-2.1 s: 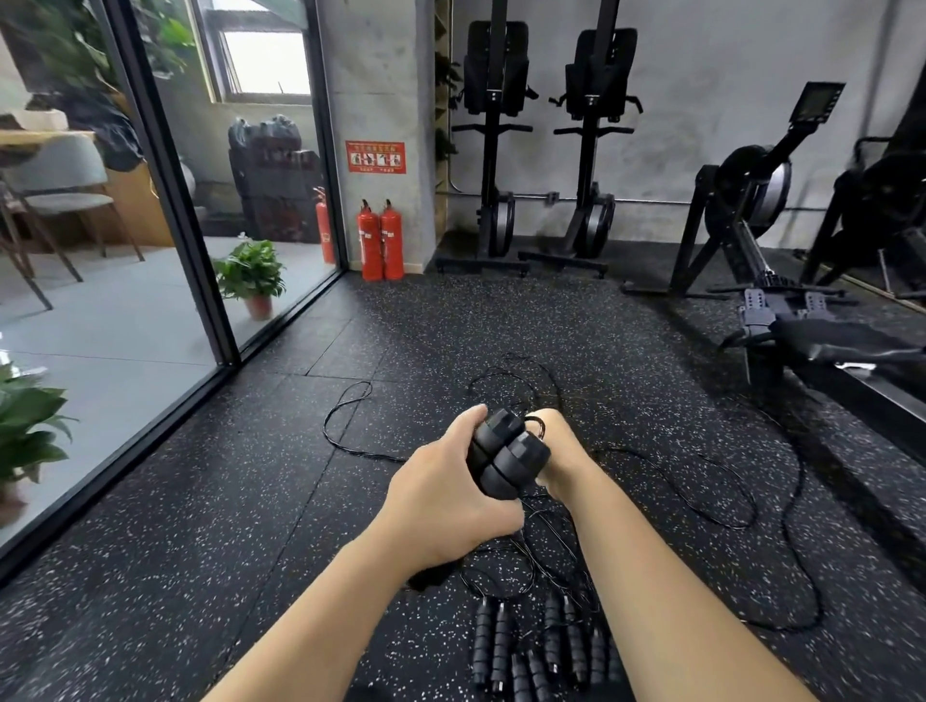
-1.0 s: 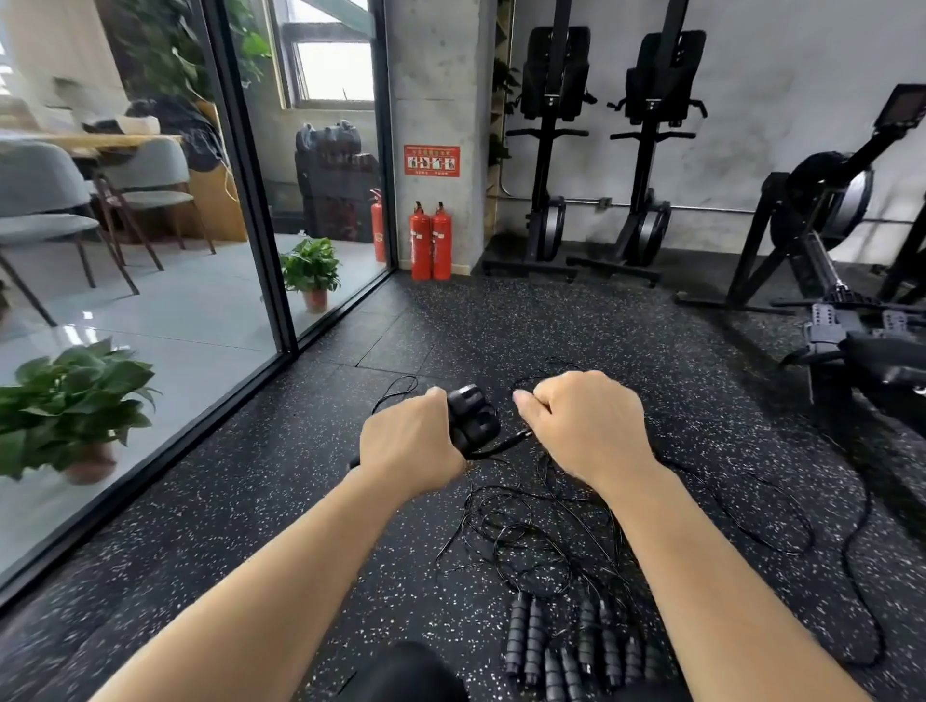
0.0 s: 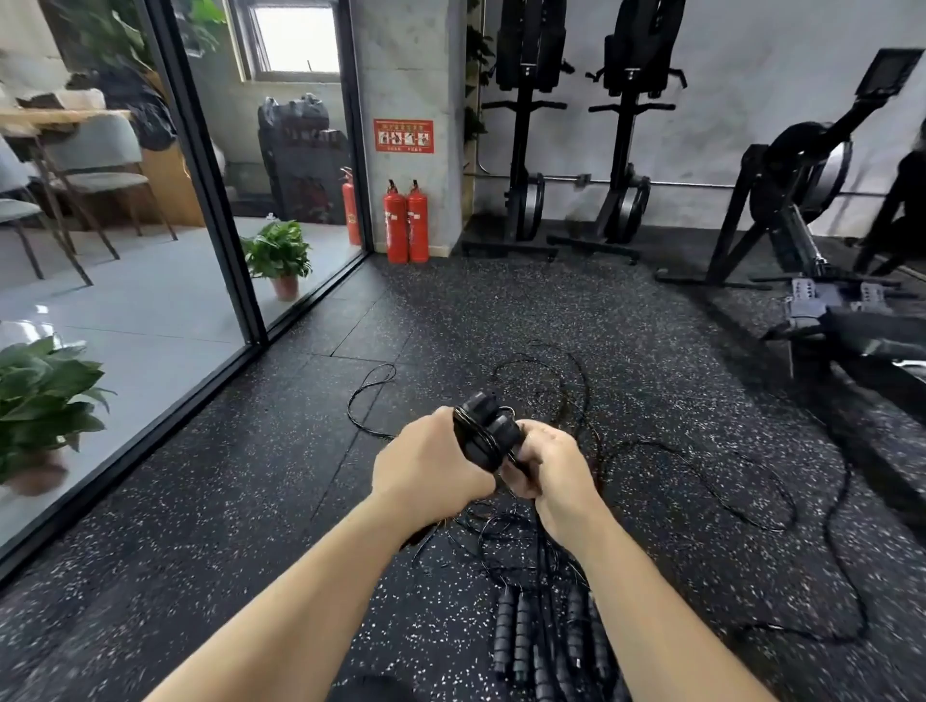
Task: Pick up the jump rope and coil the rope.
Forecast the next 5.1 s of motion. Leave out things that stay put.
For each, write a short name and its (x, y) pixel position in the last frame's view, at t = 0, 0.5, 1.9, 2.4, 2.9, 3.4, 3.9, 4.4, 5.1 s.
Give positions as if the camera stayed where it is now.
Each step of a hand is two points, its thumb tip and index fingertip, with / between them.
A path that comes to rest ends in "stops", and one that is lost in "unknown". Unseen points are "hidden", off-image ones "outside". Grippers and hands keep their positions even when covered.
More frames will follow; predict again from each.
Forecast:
black jump rope with foam handles: (476, 446) (481, 472) (486, 492) (523, 515) (490, 443) (442, 427) (466, 430) (522, 496) (527, 478)
left hand: (486, 470)/(464, 443) (530, 468)/(508, 449) (474, 496)/(484, 470) (514, 540)/(509, 512) (513, 475)/(503, 444) (471, 443)/(452, 426) (459, 443)/(449, 429) (506, 501)/(500, 493) (531, 526)/(529, 488)
right hand: (512, 448)/(512, 450) (509, 432)/(507, 448) (474, 421)/(523, 454) (496, 438)/(535, 476) (521, 420)/(538, 456) (514, 408)/(530, 452) (477, 407)/(514, 442) (490, 407)/(543, 452) (519, 416)/(538, 443)

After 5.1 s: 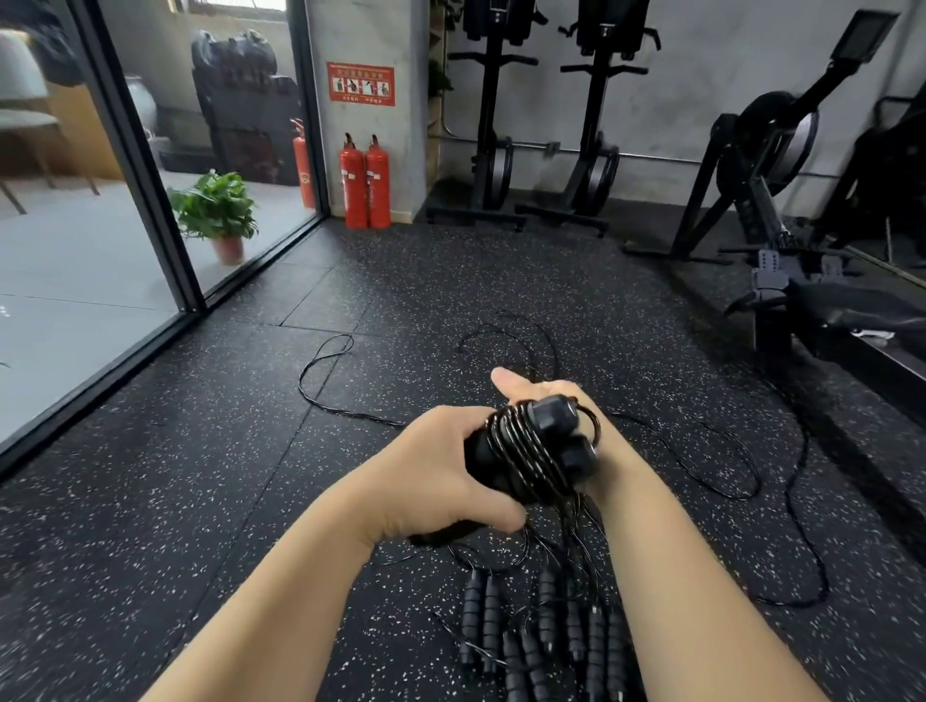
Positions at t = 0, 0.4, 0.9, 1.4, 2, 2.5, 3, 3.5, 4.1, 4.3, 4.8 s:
black jump rope with foam handles: (506, 457) (430, 400) (443, 399) (381, 380) (487, 468) (512, 503) (528, 499) (503, 420) (451, 382) (420, 369) (395, 389)
left hand: (513, 519)/(509, 470) (465, 432)/(446, 418) (474, 452)/(443, 402) (414, 416)/(385, 379) (453, 470)/(488, 417) (474, 508)/(499, 472) (491, 536)/(501, 490) (491, 481)/(487, 440) (480, 439)/(434, 403) (440, 404)/(400, 391) (385, 413)/(366, 393)
right hand: (496, 381)/(521, 413) (476, 413)/(466, 427) (461, 369)/(476, 421) (492, 370)/(511, 420) (479, 380)/(540, 420) (458, 400)/(519, 446) (500, 386)/(536, 438) (521, 428)/(525, 435) (462, 381)/(500, 428) (470, 382)/(491, 435) (435, 375)/(471, 417)

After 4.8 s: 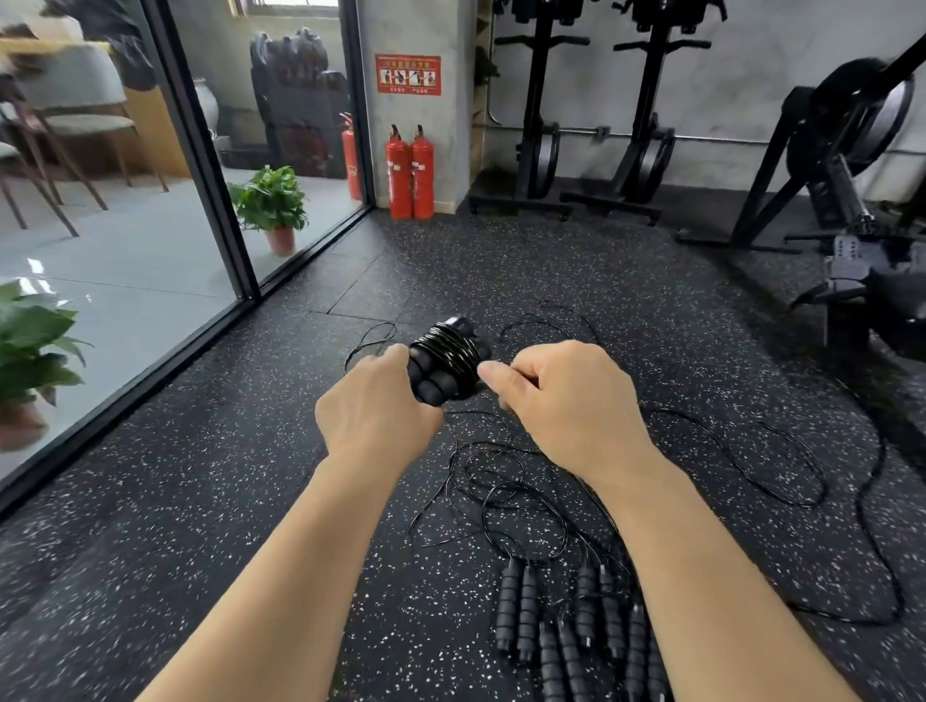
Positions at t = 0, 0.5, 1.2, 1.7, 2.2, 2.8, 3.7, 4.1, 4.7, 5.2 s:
black jump rope with foam handles: (440, 369) (539, 453) (567, 451) (532, 376) (494, 355) (442, 364) (543, 490) (570, 483) (500, 368) (480, 362)
left hand: (429, 393)/(411, 373) (489, 443)/(525, 414) (529, 476)/(563, 403) (517, 427)/(508, 378) (509, 395)/(463, 379) (470, 412)/(453, 403) (514, 483)/(520, 462) (523, 503)/(528, 475) (512, 424)/(516, 418) (487, 401)/(446, 388)
right hand: (481, 354)/(516, 399) (510, 382)/(554, 400) (570, 369)/(565, 415) (561, 387)/(548, 416) (493, 368)/(520, 423) (532, 367)/(545, 418) (490, 371)/(565, 421) (527, 383)/(575, 433) (542, 367)/(566, 423) (484, 387)/(532, 431)

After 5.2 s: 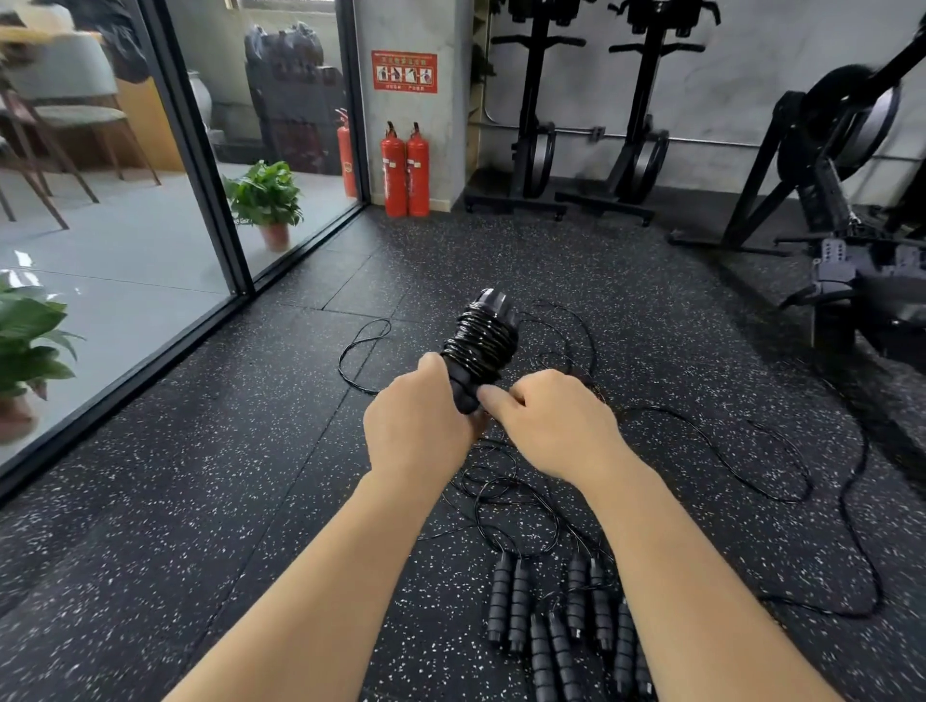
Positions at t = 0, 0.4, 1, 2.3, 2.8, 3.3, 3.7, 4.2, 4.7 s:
black jump rope with foam handles: (475, 356) (552, 358) (502, 367) (442, 351) (441, 348) (439, 351) (424, 348) (433, 350) (434, 349)
left hand: (481, 394)/(441, 381) (520, 428)/(523, 350) (518, 426)/(517, 399) (435, 367)/(458, 365) (438, 357)/(449, 360) (441, 373)/(442, 365) (438, 365)/(445, 371) (447, 374)/(453, 372) (441, 367)/(447, 367)
right hand: (478, 380)/(525, 423) (518, 339)/(521, 410) (489, 377)/(495, 435) (448, 374)/(460, 354) (455, 380)/(478, 373) (470, 397)/(488, 378) (444, 399)/(475, 369) (459, 413)/(482, 377) (458, 372)/(472, 350)

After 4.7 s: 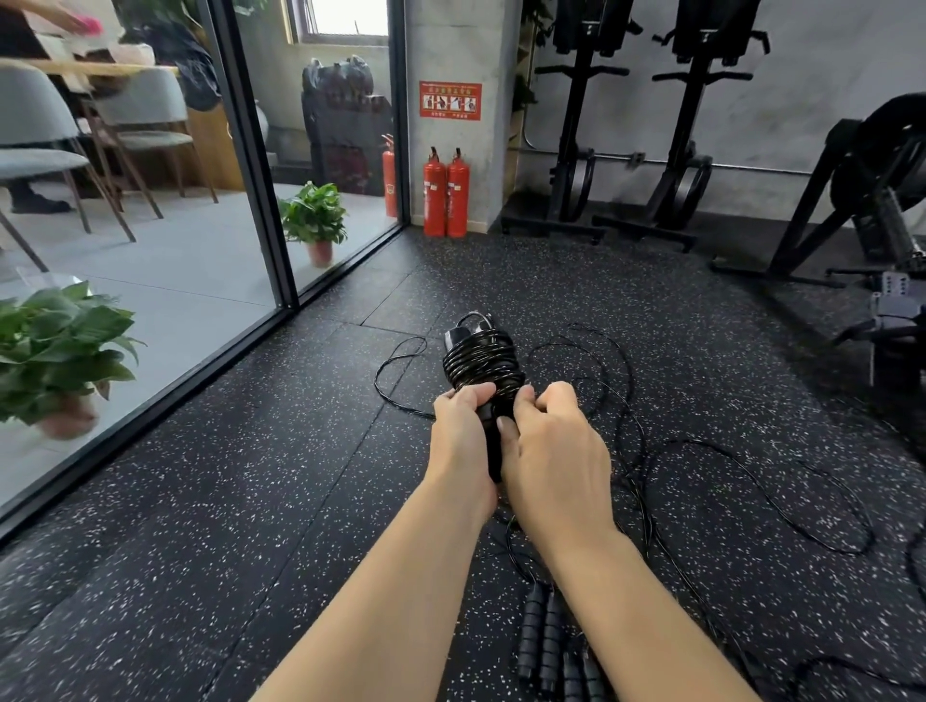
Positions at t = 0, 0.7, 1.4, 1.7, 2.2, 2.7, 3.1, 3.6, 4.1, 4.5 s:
black jump rope with foam handles: (488, 375) (496, 380) (513, 369) (513, 369) (508, 373) (526, 375) (544, 375) (534, 382) stops
left hand: (494, 393)/(497, 392) (501, 388)/(520, 395) (528, 375)/(515, 391) (521, 386)/(510, 392) (537, 382)/(520, 391) (538, 379)/(527, 390) (563, 373)/(542, 381) (530, 396)/(534, 397) (539, 402)/(538, 393) (542, 405)/(531, 382)
right hand: (513, 400)/(526, 378) (505, 398)/(519, 379) (530, 396)/(540, 408) (533, 399)/(545, 403) (523, 397)/(533, 385) (542, 387)/(553, 387) (561, 390)/(554, 403) (543, 394)/(540, 409) (552, 387)/(559, 386) (545, 404)/(547, 371)

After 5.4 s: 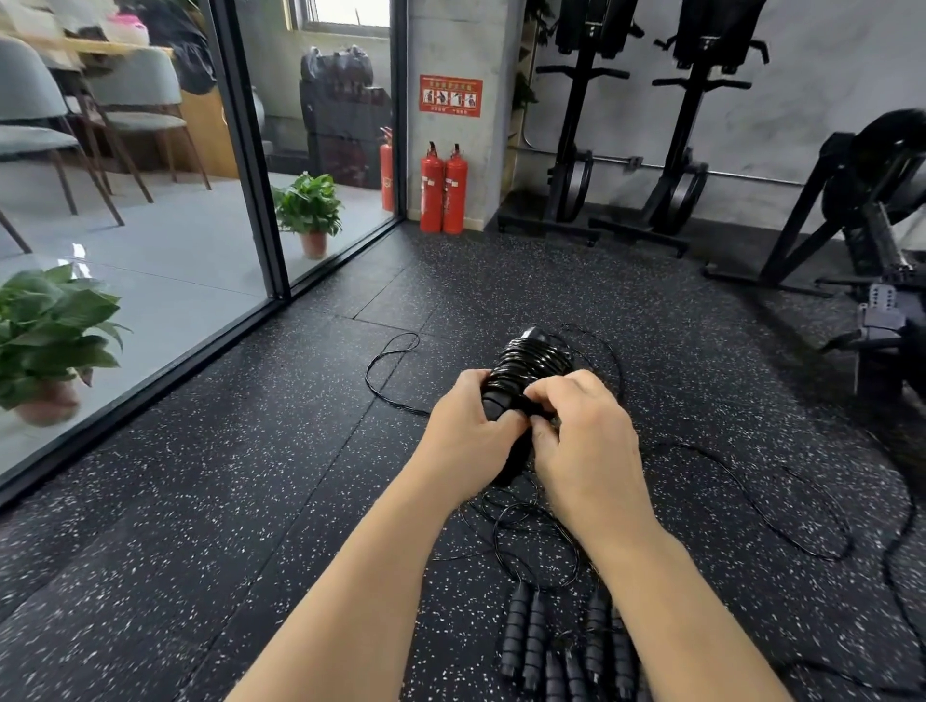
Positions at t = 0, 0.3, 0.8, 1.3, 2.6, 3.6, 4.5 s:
black jump rope with foam handles: (519, 392) (522, 396) (521, 404) (528, 406) (537, 404) (554, 432) (568, 410)
left hand: (513, 406)/(503, 371) (512, 414)/(508, 382) (531, 422)/(524, 394) (517, 428)/(519, 390) (527, 400)/(525, 395) (584, 453)/(567, 413) (568, 430)/(556, 397)
right hand: (538, 413)/(527, 394) (541, 416)/(532, 410) (531, 429)/(529, 413) (533, 428)/(541, 427) (557, 433)/(545, 443) (584, 421)/(588, 431) (646, 383)/(636, 395)

